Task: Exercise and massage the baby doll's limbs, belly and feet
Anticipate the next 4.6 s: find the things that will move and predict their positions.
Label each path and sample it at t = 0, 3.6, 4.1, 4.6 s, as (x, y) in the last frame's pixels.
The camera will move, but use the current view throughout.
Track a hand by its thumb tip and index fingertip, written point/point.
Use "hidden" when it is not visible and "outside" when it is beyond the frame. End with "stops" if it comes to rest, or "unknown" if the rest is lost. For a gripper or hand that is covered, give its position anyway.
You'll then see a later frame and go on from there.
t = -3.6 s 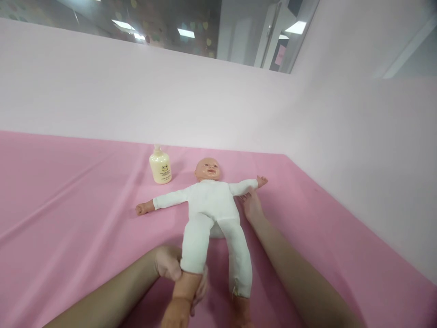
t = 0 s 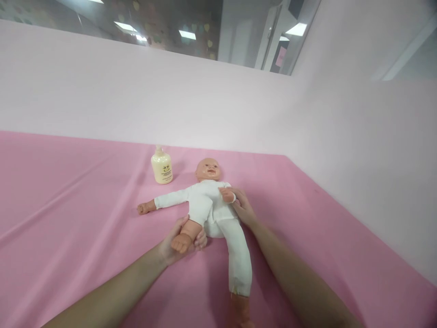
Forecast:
left hand: (187, 211)/(194, 238) (186, 218)/(190, 245) (182, 261)/(192, 284) unknown
right hand: (231, 200)/(229, 191) (230, 200)/(227, 191) (240, 192)/(241, 185) (241, 192)/(240, 186)

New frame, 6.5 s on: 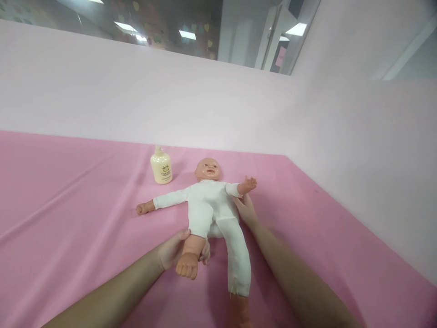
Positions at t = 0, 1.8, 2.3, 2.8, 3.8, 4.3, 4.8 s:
left hand: (189, 229)/(197, 256) (186, 211)/(193, 239) (190, 236)/(200, 265) (178, 264)/(187, 281) (188, 235)/(199, 267) (185, 267)/(195, 276) (189, 212)/(193, 240)
right hand: (233, 196)/(233, 188) (231, 200)/(228, 190) (233, 195)/(233, 185) (243, 189)/(243, 184) (233, 195)/(232, 186) (244, 190)/(241, 185) (230, 200)/(228, 192)

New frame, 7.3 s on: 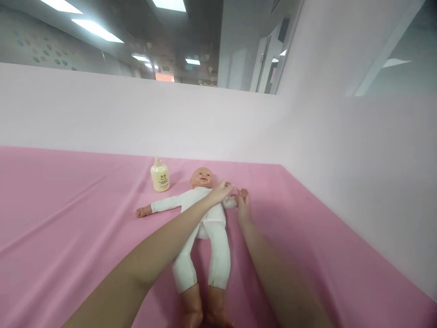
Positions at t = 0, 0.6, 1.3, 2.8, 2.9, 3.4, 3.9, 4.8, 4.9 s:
left hand: (233, 186)/(231, 186) (236, 195)/(237, 193) (234, 194)/(236, 196) (236, 199)/(235, 195) (236, 197)/(235, 196) (236, 198)/(235, 196) (235, 197)/(235, 196) (235, 192)/(236, 195) (234, 192)/(236, 196)
right hand: (237, 195)/(237, 191) (233, 193)/(228, 191) (225, 197)/(224, 195) (224, 197)/(224, 196) (223, 198)/(223, 195) (224, 197)/(223, 194) (227, 194)/(224, 194) stops

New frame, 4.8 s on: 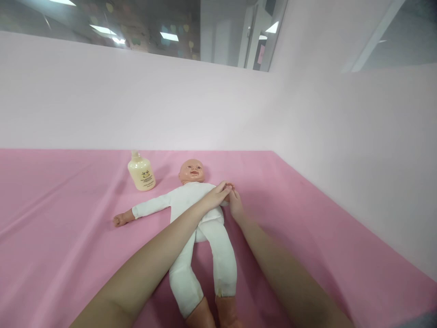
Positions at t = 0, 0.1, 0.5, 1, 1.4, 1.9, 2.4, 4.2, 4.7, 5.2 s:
right hand: (227, 187)/(221, 188) (227, 187)/(221, 188) (225, 187)/(221, 191) (224, 188)/(219, 187) (222, 191)/(220, 191) (220, 193)/(219, 189) (224, 189)/(222, 193) (219, 194)/(220, 191) (223, 189)/(220, 192) (221, 192)/(219, 189)

